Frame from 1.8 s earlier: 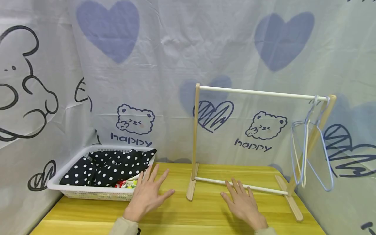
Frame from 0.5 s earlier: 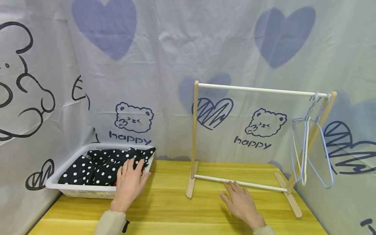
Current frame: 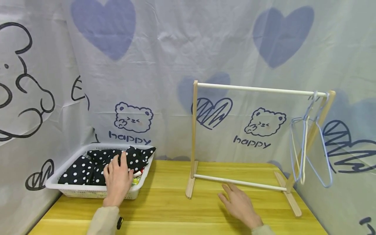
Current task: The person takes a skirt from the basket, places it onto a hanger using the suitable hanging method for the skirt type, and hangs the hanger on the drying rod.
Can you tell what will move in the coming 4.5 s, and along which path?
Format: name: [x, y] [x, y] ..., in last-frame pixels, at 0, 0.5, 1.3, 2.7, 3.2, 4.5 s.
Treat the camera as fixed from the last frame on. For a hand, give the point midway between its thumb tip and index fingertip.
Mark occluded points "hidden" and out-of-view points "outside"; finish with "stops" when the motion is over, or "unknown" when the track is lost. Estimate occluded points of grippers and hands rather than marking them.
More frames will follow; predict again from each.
black polka-dot skirt: [107, 165] [107, 165] [109, 165] [146, 159] [165, 164] [192, 194]
left hand: [131, 159] [124, 161] [129, 163] [163, 149] [195, 172] [210, 191]
right hand: [217, 185] [216, 186] [217, 189] [220, 188] [226, 184] [234, 180]

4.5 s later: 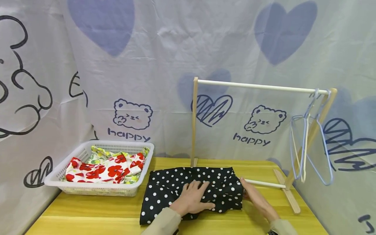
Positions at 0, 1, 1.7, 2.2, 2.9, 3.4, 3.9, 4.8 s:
black polka-dot skirt: [192, 192] [192, 193] [192, 194] [195, 197] [197, 197] [203, 196] [203, 203] [203, 203]
left hand: [209, 189] [191, 185] [164, 185] [163, 182] [157, 188] [160, 175] [161, 181] [161, 178]
right hand: [233, 178] [227, 180] [223, 182] [228, 187] [230, 183] [237, 180] [238, 183] [235, 178]

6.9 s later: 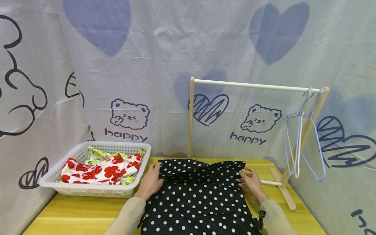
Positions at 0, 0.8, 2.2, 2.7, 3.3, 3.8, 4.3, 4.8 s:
black polka-dot skirt: [200, 198] [207, 196] [229, 197] [230, 195] stops
left hand: [165, 168] [180, 169] [193, 177] [191, 181] [189, 183] stops
right hand: [239, 167] [243, 171] [255, 169] [260, 170] [248, 169] [241, 162] [248, 161] [251, 152]

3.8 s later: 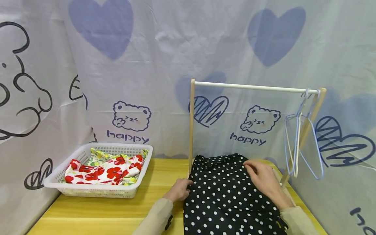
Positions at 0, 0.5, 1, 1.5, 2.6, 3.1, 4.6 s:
light blue hanger: [292, 137] [292, 137] [292, 137] [292, 137] [299, 136] [287, 125] [253, 166]
right hand: [241, 162] [247, 160] [251, 152] [277, 140] [297, 137] [290, 129] [258, 162]

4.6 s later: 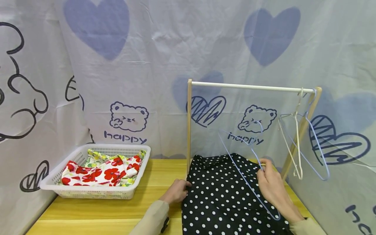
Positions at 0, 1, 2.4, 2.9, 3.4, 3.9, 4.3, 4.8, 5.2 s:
black polka-dot skirt: [231, 196] [232, 194] [232, 187] [233, 190] [233, 195] stops
light blue hanger: [250, 166] [281, 189] [290, 194] [285, 193] [283, 190] [280, 189] [279, 189] stops
left hand: [188, 185] [225, 219] [230, 192] [239, 205] [237, 213] [222, 186] [219, 186] [218, 190] [226, 189]
right hand: [255, 162] [274, 167] [285, 174] [278, 169] [274, 169] [272, 167] [272, 165] unknown

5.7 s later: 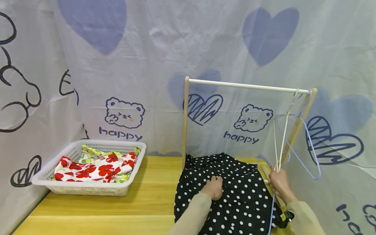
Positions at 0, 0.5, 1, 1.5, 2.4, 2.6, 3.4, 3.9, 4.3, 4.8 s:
black polka-dot skirt: [226, 195] [226, 194] [224, 194] [223, 195] [214, 195] [215, 195] [221, 195] stops
light blue hanger: [271, 188] [272, 188] [269, 188] [265, 186] [258, 187] [259, 186] [260, 186] [257, 187] [257, 187] [245, 188]
left hand: [217, 180] [215, 176] [239, 188] [240, 189] [236, 189] [240, 188] [250, 197] [242, 206] [239, 205] [229, 178]
right hand: [265, 167] [267, 167] [262, 165] [257, 161] [253, 161] [252, 162] [249, 166] [248, 166] [245, 167] [238, 176]

